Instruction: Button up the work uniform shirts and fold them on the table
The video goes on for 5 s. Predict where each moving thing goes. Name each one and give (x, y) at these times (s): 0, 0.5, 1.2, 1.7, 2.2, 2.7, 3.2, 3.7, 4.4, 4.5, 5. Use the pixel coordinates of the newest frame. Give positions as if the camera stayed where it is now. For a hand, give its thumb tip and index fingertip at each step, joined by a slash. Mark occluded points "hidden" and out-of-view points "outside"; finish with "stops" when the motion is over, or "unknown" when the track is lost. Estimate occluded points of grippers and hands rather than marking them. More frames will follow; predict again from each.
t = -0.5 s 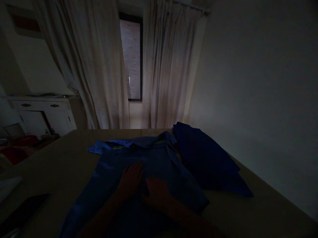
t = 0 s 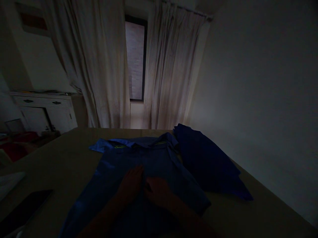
light blue work shirt with thin reflective stripes: (141, 182) (133, 176) (140, 181) (141, 180) (141, 180) (140, 180) (141, 182) (142, 184) stops
left hand: (139, 178)/(144, 169) (140, 179)/(146, 169) (138, 177)/(144, 168) (145, 172)/(145, 178) (147, 169)/(145, 177) (146, 170)/(148, 174) (151, 192)/(155, 188) unknown
right hand: (145, 188)/(147, 188) (143, 131)/(142, 127) (146, 190)/(149, 186) (148, 185)/(147, 184) (148, 184)/(148, 184) (149, 179)/(153, 178) (157, 180)/(156, 182) (149, 180)/(148, 178) (148, 174)/(148, 176) (148, 174)/(148, 177) (149, 173)/(150, 171)

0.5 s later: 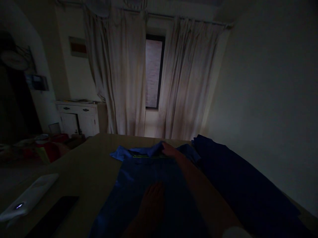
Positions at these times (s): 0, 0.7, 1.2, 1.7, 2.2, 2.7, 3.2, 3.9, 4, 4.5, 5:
light blue work shirt with thin reflective stripes: (152, 192) (160, 200) (161, 199) (161, 200) (161, 199) (162, 202) (161, 205) (161, 207) (161, 208) (160, 207) (162, 215)
left hand: (160, 197)/(165, 186) (157, 195)/(164, 185) (165, 190)/(166, 198) (169, 188)/(166, 197) (167, 188)/(169, 193) (174, 218)/(177, 212) unknown
right hand: (162, 141)/(160, 137) (169, 214)/(171, 210) (170, 208)/(168, 207) (170, 207)/(170, 206) (171, 201)/(175, 200) (181, 204)/(180, 206) (171, 200)/(169, 198) (170, 194)/(169, 196) (170, 194)/(169, 197) (170, 192)/(171, 189) (170, 215)/(169, 204)

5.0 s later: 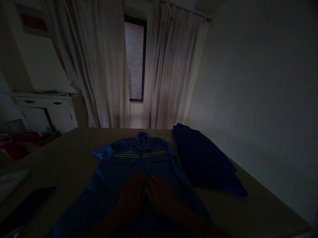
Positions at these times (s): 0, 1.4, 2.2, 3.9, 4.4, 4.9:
light blue work shirt with thin reflective stripes: (141, 189) (141, 189) (140, 182) (137, 184) (137, 184) (141, 180)
left hand: (144, 191)/(147, 177) (146, 174)/(149, 166) (144, 163)/(146, 155) (144, 161)/(147, 155) (144, 160)/(146, 155) (141, 159)/(143, 159)
right hand: (146, 187)/(147, 180) (151, 161)/(148, 158) (146, 158)/(145, 156) unknown

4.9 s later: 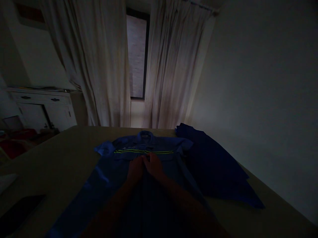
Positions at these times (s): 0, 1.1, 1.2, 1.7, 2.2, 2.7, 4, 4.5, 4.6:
light blue work shirt with thin reflective stripes: (142, 186) (142, 179) (142, 179) (143, 184) stops
right hand: (143, 156)/(146, 157) (145, 163)/(145, 161) (145, 164)/(145, 161) (148, 165)/(147, 162) (149, 161)/(149, 161) (147, 164)/(148, 163) stops

